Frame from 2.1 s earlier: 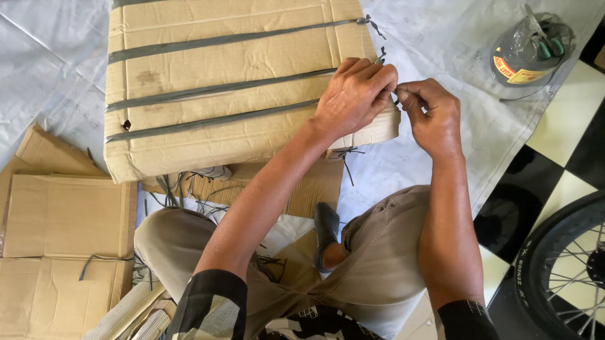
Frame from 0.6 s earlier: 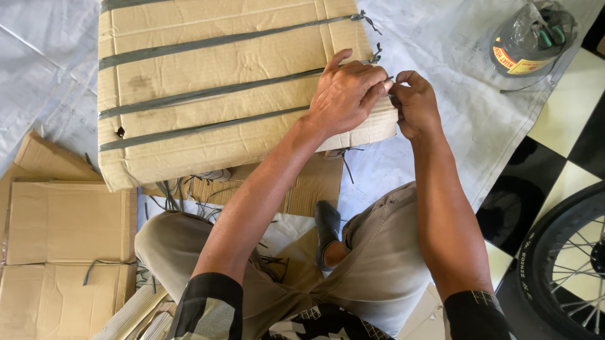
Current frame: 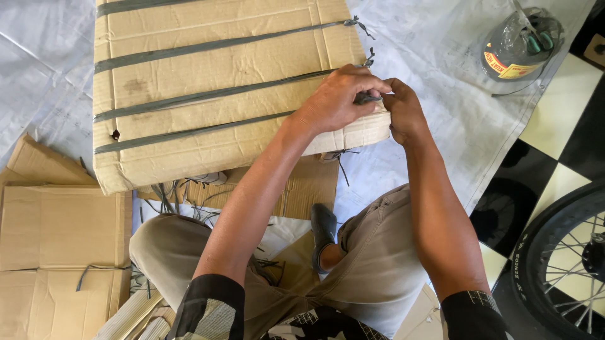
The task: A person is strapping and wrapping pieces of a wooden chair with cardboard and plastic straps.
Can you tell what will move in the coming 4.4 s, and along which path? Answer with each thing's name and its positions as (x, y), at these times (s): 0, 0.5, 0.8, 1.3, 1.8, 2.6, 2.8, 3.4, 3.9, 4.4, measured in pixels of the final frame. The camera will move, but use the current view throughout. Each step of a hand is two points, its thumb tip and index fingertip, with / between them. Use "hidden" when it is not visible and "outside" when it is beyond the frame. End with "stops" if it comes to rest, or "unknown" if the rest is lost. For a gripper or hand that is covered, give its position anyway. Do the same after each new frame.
left hand: (373, 106)/(387, 91) (374, 102)/(379, 73) (373, 103)/(378, 94) (375, 95)/(373, 96) (374, 94)/(367, 98) (378, 93)/(371, 98) (378, 92)/(373, 97) (375, 94)/(374, 98) (372, 100)/(373, 97) (372, 98)/(373, 97)
right hand: (382, 99)/(376, 91) (383, 101)/(375, 90) (379, 97)/(375, 90) (387, 90)/(386, 80) (402, 91)/(395, 106) (384, 104)/(388, 100) (386, 107)/(389, 102) (390, 98)/(395, 97) (388, 94)/(390, 94) (384, 101)/(386, 102)

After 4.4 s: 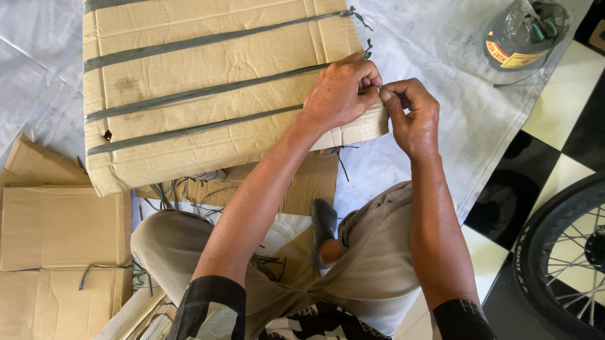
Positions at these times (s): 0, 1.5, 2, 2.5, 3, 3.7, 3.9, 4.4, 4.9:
gray plastic strap: (233, 120) (240, 120) (238, 120) (238, 117) (237, 116) (234, 117) (233, 116) (226, 141) (226, 141)
left hand: (371, 93)/(372, 91) (373, 91)/(368, 98) (369, 90)/(366, 95) (368, 89)/(371, 88) (377, 84)/(376, 80) (368, 89)/(373, 95) (368, 90)/(370, 94) (360, 117)/(367, 95) (310, 178)/(321, 168)
right hand: (383, 95)/(386, 96) (390, 95)/(388, 100) (393, 97)/(392, 102) (394, 98)/(390, 104) (393, 99)/(391, 108) (391, 96)/(386, 113) (390, 93)/(384, 111) (380, 106)/(371, 117) (334, 161)/(337, 158)

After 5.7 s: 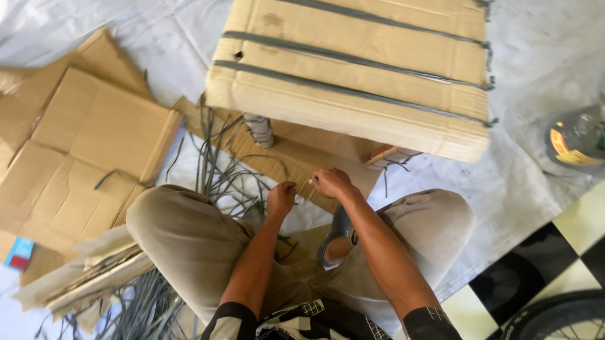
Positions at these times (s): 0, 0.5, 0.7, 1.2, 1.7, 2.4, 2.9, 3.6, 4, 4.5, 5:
gray plastic strap: hidden (278, 203) (274, 215) (271, 214) (272, 213) (265, 187) (308, 178) (285, 170) (284, 166) (281, 114) (313, 114)
left hand: (293, 189)/(295, 186) (274, 198)/(272, 193) (251, 201)/(241, 195) (210, 208)/(208, 205) (209, 205)/(204, 203) (258, 187)/(259, 186) (305, 202)/(305, 199) (259, 99)/(262, 97) (258, 90)/(266, 89) (230, 101)/(241, 107) (306, 135)/(308, 150)
right hand: (315, 181)/(318, 186) (287, 202)/(292, 204) (281, 204)/(287, 205) (281, 204)/(286, 206) (282, 204)/(288, 207) (273, 166)/(270, 173) (307, 145)/(306, 140) (313, 109)/(311, 110) (311, 108)/(308, 116) (311, 115)/(306, 124) (334, 126)/(333, 136)

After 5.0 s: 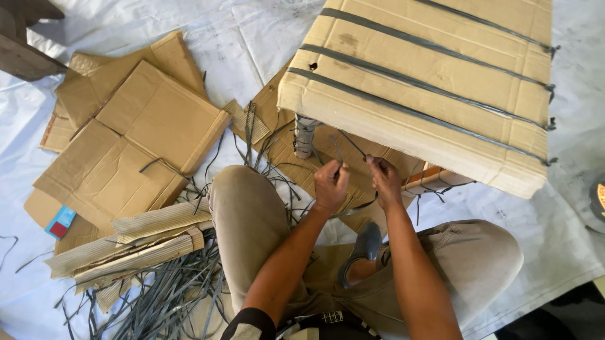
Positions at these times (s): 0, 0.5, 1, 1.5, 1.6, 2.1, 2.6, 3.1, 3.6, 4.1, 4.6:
gray plastic strap: (352, 144) (368, 154) (363, 150) (351, 143) (361, 143) (337, 141) (349, 155) (324, 155) (567, 99) (272, 136) (281, 56)
left hand: (343, 163)/(343, 177) (370, 175)/(376, 179) (398, 172)/(399, 172) (354, 146)/(357, 145) (397, 159)/(390, 168) (363, 146)/(382, 147) (388, 131)/(396, 138) (378, 123)/(380, 131) (310, 124)/(315, 121) (257, 108)/(253, 111) outside
right hand: (370, 157)/(367, 166) (388, 167)/(385, 169) (405, 181)/(398, 183) (425, 174)/(421, 177) (417, 171)/(412, 178) (454, 174)/(453, 180) (475, 153)/(469, 158) (488, 133)/(477, 129) (544, 95)/(535, 96) (536, 79)/(528, 82) (536, 40)/(524, 41)

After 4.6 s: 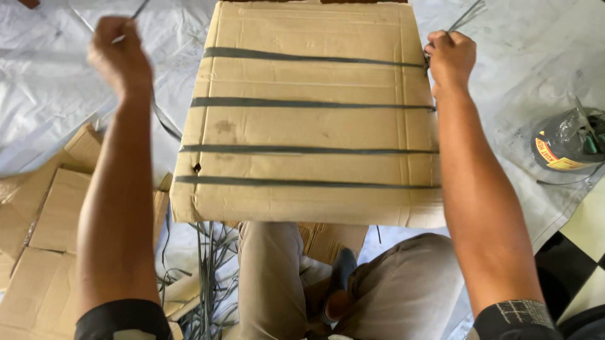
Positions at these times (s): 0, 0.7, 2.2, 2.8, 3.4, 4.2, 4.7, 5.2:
gray plastic strap: (165, 123) (337, 26) (337, 37) (340, 46) (332, 60) (327, 59) (328, 53) (329, 47)
left hand: (130, 26)/(130, 23) (416, 7)/(416, 9) (251, 38)/(249, 32) (344, 45)/(351, 41) (421, 50)/(424, 47) (418, 48)/(424, 41) (421, 51)/(430, 32) (428, 44)/(444, 34)
right hand: (440, 38)/(429, 40) (445, 30)/(443, 26) (459, 36)/(454, 43) (458, 41)/(453, 48) (447, 47)/(450, 45) (433, 37)/(434, 37) (438, 34)/(428, 48) (441, 37)/(434, 48)

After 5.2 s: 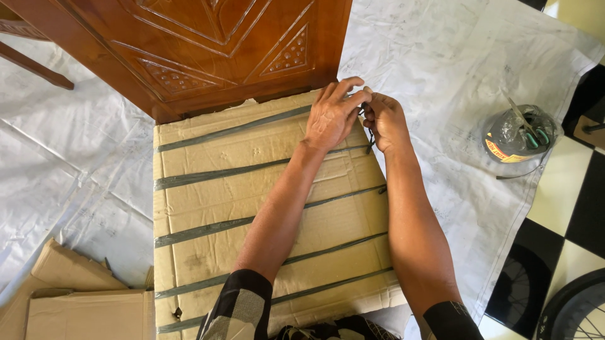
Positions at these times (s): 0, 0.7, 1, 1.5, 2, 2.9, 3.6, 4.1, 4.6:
left hand: (358, 105)/(370, 98) (351, 97)/(349, 93) (338, 94)/(336, 91) (337, 90)/(333, 88) (350, 110)/(349, 108) stops
right hand: (368, 93)/(364, 103) (362, 94)/(360, 106) (358, 105)/(354, 115) (362, 106)/(363, 113) (367, 108)/(366, 113) (363, 104)/(360, 111) (358, 107)/(358, 106) (361, 100)/(366, 99) (358, 108)/(356, 105)

